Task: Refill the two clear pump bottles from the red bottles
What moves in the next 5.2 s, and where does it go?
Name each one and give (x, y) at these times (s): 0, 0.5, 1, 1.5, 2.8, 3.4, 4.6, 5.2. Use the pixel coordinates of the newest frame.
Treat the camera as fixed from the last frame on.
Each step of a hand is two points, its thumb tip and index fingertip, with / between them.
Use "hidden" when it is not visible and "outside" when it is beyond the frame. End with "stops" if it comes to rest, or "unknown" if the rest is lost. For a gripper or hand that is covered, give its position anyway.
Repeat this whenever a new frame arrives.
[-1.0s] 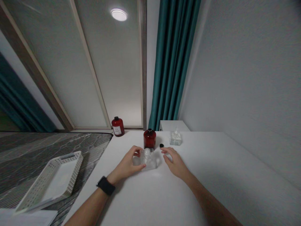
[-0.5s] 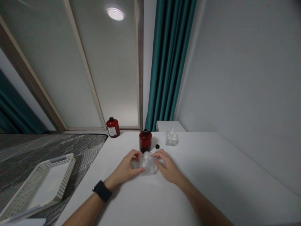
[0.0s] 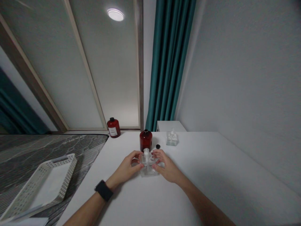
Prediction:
clear square pump bottle: (150, 164) (155, 164) (157, 161) (149, 164) (181, 154) stops
left hand: (143, 164)/(145, 156) (138, 154)/(139, 151) (139, 153)/(140, 149) (144, 170)/(145, 154) (146, 170)/(150, 165) (146, 170)/(150, 166) (143, 166)/(147, 165) (141, 149)/(137, 140)
right hand: (152, 166)/(152, 153) (157, 160)/(157, 149) (159, 158)/(159, 148) (153, 168)/(152, 153) (183, 157)/(183, 145) (191, 150)/(192, 141) (161, 152)/(155, 143) (161, 155)/(155, 151)

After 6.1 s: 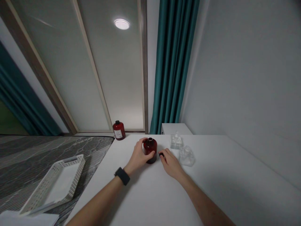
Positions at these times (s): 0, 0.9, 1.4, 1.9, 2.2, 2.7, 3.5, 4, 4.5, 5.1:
red bottle with white label: (150, 151) (155, 164) stops
small black bottle cap: (161, 154) (163, 148) (157, 151) stops
left hand: (153, 151)/(148, 139) (152, 166)/(152, 152) (155, 166)/(152, 151) (155, 167)/(155, 152) stops
right hand: (162, 155)/(158, 155) (165, 148)/(166, 148) (159, 154)/(156, 152) (160, 154)/(156, 152) (160, 154)/(157, 153) (159, 156)/(157, 153) (160, 156)/(158, 150) (160, 157)/(158, 146) stops

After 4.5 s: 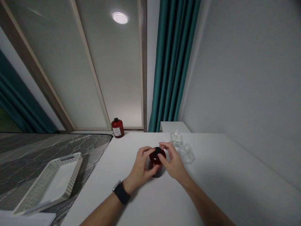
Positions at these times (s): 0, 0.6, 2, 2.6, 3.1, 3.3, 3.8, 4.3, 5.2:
left hand: (155, 164)/(155, 150) (155, 164)/(155, 149) (155, 164)/(155, 152) (156, 164)/(154, 152) (156, 165)/(155, 151) (156, 165)/(154, 152) (156, 164)/(155, 152) (152, 163)/(155, 151) (146, 158)/(149, 150)

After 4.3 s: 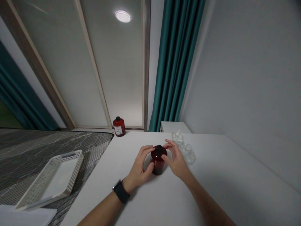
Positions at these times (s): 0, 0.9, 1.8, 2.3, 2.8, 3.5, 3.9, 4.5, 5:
red bottle with white label: (159, 161) (155, 158) (156, 157) (155, 156) (150, 155) (135, 140) (131, 134) (129, 129) (131, 130)
small black bottle cap: (159, 148) (155, 146) (157, 145) (156, 145) (151, 144) (136, 131) (132, 126) (130, 121) (131, 122)
left hand: (153, 162)/(157, 151) (148, 157)/(151, 149) (147, 155)/(152, 153) (148, 155)/(152, 152) (140, 153)/(145, 151) (126, 146)/(128, 147) (129, 152)/(130, 151) (131, 150)/(131, 143) (131, 150)/(131, 145)
right hand: (163, 155)/(165, 141) (160, 156)/(162, 142) (161, 153)/(160, 144) (158, 155)/(158, 143) (152, 154)/(151, 142) (136, 138)/(136, 131) (132, 132)/(134, 126) (130, 127)/(130, 120) (133, 140)/(135, 126)

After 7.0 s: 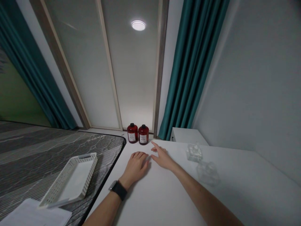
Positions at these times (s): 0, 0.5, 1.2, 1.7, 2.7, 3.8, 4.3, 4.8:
clear square pump bottle: (194, 153) (194, 153) (194, 153) (194, 153) (185, 155) (174, 172) (175, 177) (174, 180)
left hand: (147, 161)/(150, 158) (152, 168)/(157, 164) (168, 167)/(172, 164) (190, 154)/(190, 143) (183, 159)/(182, 149) (169, 180)/(170, 168) (174, 178)/(174, 170) (176, 178)/(179, 175)
right hand: (152, 156)/(151, 142) (158, 165)/(155, 152) (183, 176)/(178, 162) (187, 179)/(181, 169) (188, 182)/(181, 171) (186, 177)/(182, 166) (180, 188)/(181, 162) (179, 192)/(179, 163)

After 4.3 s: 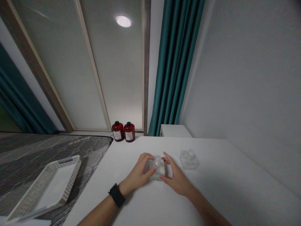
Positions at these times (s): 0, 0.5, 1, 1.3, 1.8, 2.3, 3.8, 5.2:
left hand: (155, 168)/(156, 161) (157, 168)/(160, 165) (156, 168)/(159, 165) (158, 168)/(154, 167) (154, 177)/(154, 164) stops
right hand: (162, 177)/(163, 153) (161, 181)/(161, 154) (160, 181)/(162, 155) (159, 181)/(162, 154) (166, 174)/(165, 149) (159, 169)/(159, 148) (161, 171)/(162, 151) (159, 171)/(162, 151)

